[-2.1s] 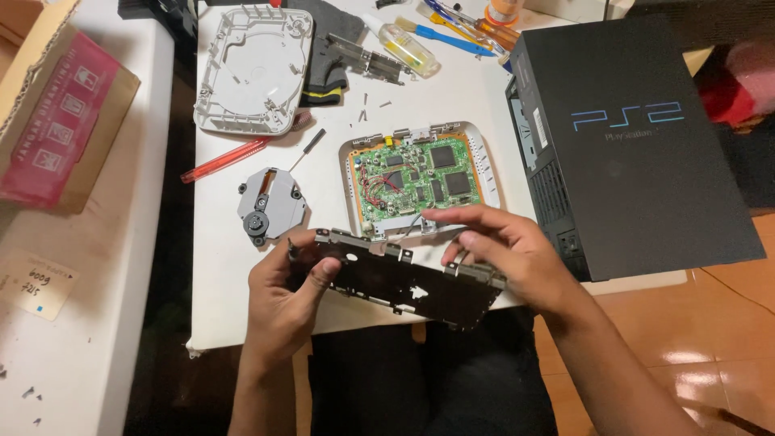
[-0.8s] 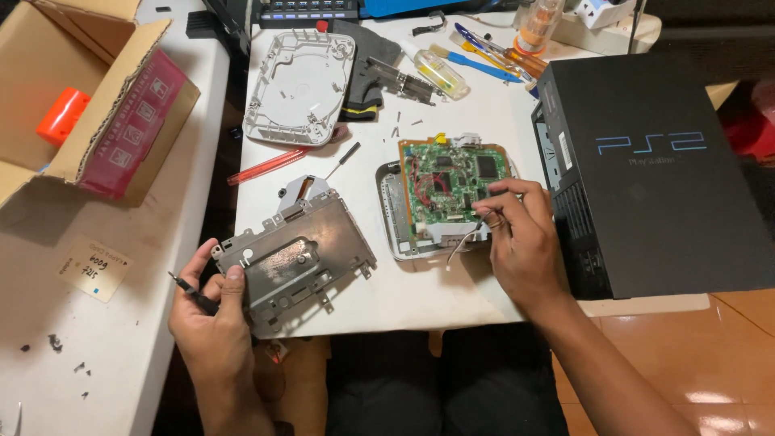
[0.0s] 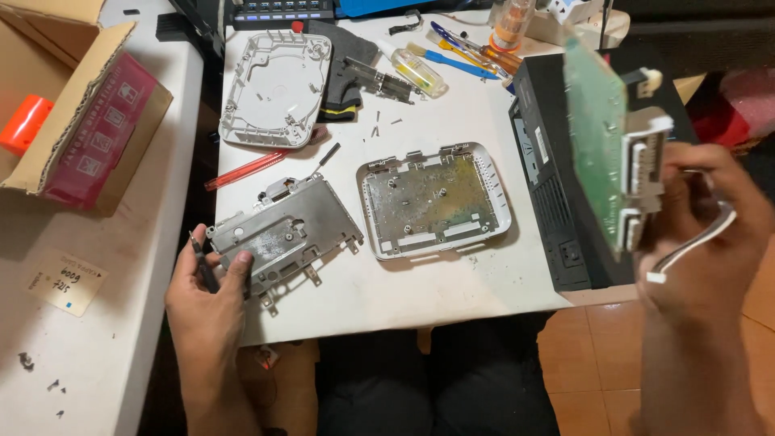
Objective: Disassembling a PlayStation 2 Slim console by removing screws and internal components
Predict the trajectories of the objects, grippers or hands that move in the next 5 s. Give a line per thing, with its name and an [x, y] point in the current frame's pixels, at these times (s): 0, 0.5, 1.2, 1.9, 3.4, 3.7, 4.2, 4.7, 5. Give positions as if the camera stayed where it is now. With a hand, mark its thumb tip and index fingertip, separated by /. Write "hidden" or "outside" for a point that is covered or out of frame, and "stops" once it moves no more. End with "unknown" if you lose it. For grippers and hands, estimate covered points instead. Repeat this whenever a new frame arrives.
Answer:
large metal shield plate: [286, 237] [290, 235] [276, 235] [268, 230] [323, 212] stops
green motherboard: [612, 145] [641, 155] [625, 174] [633, 176] stops
black precision screwdriver: [203, 263] [204, 256] [205, 259] [204, 258] [239, 227] [331, 106] [355, 101] [379, 96] [420, 156]
narrow metal bracket: [379, 81] [379, 81] [379, 81] [379, 81] [379, 81] [379, 81] [392, 85] [407, 109] [438, 166]
grey bottom shell with metal lining: [434, 201] [434, 201] [434, 201] [434, 201] [447, 205] [444, 204] [451, 200] [444, 206] [443, 213]
left hand: [242, 253]/[200, 226] [245, 248]/[211, 222] [232, 251]/[206, 225] [243, 256]/[210, 223] [266, 215]/[269, 200] [329, 118]/[332, 108] [347, 79]/[363, 83] [397, 139]/[392, 105] [416, 190]/[422, 159]
right hand: [666, 167]/[654, 171] [681, 177]/[655, 174] [647, 195]/[647, 187] [473, 269]/[457, 270] [447, 261]/[442, 251] [447, 259]/[440, 255] [449, 253]/[449, 251] [465, 250]/[459, 253] [475, 244]/[469, 251]

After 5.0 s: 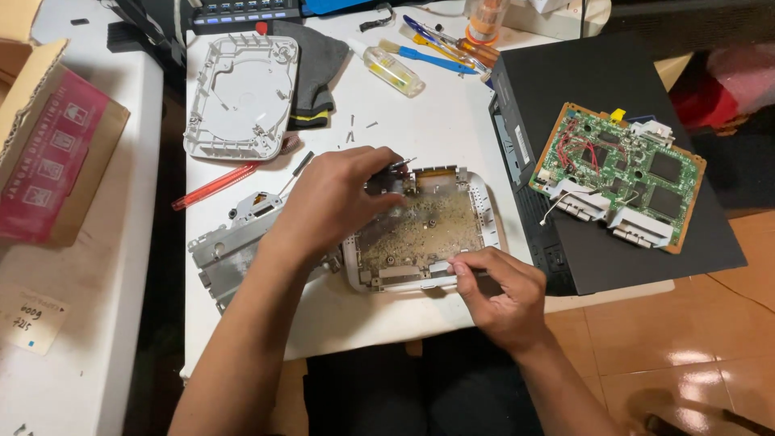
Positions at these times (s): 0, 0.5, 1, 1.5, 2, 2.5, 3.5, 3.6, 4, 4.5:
black precision screwdriver: [394, 168] [406, 178] [366, 151] [317, 118] [373, 185] [372, 194] [325, 167] [321, 164] [306, 155] [324, 145]
narrow metal bracket: [414, 178] [420, 187] [412, 158] [353, 110] [397, 189] [429, 208] [435, 216] [435, 216] [441, 225] [460, 243]
grey plastic top shell: [242, 97] [242, 97] [242, 97] [242, 97] [242, 97] [242, 97] [236, 99] [235, 98] [225, 98] [225, 98]
grey bottom shell with metal lining: [420, 230] [422, 233] [420, 232] [422, 237] [404, 230] stops
left hand: [392, 204]/[396, 172] [394, 194]/[400, 179] [378, 171]/[384, 162] [340, 135]/[338, 122] [377, 213]/[379, 212] [391, 231]/[390, 208] [215, 136]/[181, 127] [212, 131]/[183, 122] [328, 172]/[327, 165] [320, 155]/[326, 139]
right hand: [456, 260]/[450, 267] [451, 258]/[447, 266] [498, 261]/[475, 285] [418, 299]/[437, 287] [426, 262]/[432, 251] [443, 221]/[441, 211] [442, 225]/[448, 234] [443, 225]/[449, 227] [447, 231]/[445, 226] [462, 244]/[455, 221]

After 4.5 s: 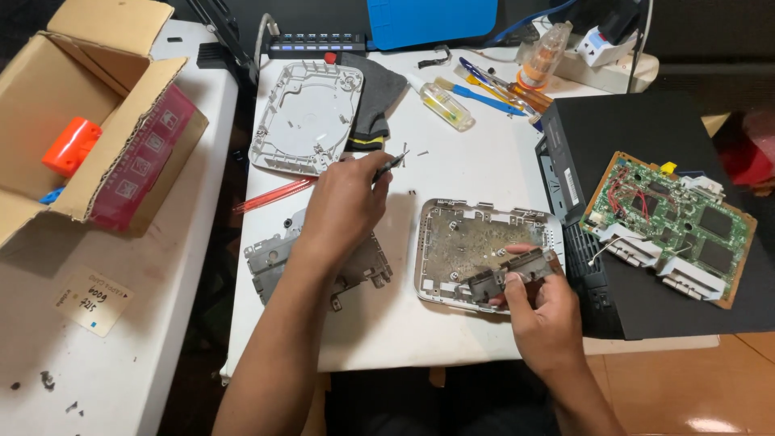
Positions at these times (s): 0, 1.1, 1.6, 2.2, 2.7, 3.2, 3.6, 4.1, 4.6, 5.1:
black precision screwdriver: [387, 168] [314, 145] [297, 123] [387, 306] [394, 411] [393, 388] [398, 391] stops
narrow metal bracket: [509, 274] [492, 260] [510, 254] [544, 255] [572, 274] [509, 248] [462, 257] [455, 274] stops
grey plastic top shell: [308, 119] [303, 114] [309, 98] [452, 165] [472, 314] [463, 321] [464, 326] stops
left hand: [383, 176]/[389, 162] [337, 174]/[309, 162] [327, 126]/[302, 118] [394, 274]/[404, 248] [408, 386]/[416, 365] [392, 387]/[407, 359] [397, 384]/[408, 363] stops
right hand: [512, 276]/[506, 252] [494, 265]/[497, 235] [524, 249]/[515, 224] [559, 265]/[563, 246] [592, 287]/[605, 248] [518, 251]/[536, 246] [474, 252]/[484, 240] [466, 270]/[463, 261] [469, 276]/[463, 273] [467, 269]/[462, 265]

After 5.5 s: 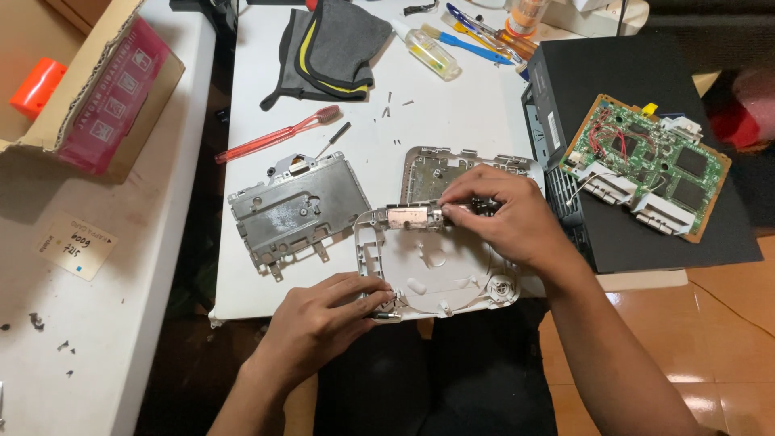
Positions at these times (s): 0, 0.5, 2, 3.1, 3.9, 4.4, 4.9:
black precision screwdriver: [383, 317] [382, 313] [383, 313] [375, 310] [365, 310] [362, 304] [354, 302]
narrow metal bracket: [431, 216] [430, 215] [479, 125] [441, 299] [440, 303] [436, 295] [438, 290]
left hand: [378, 316]/[388, 297] [380, 315]/[388, 296] [378, 314]/[387, 296] [373, 312]/[394, 283] [381, 327]/[388, 282] [368, 304]/[381, 289] [383, 322]/[371, 280]
right hand: [445, 210]/[441, 207] [449, 209]/[432, 193] [495, 148]/[491, 106] [454, 294]/[447, 288] [450, 306]/[443, 295] [451, 292]/[448, 287] [452, 288]/[448, 282]

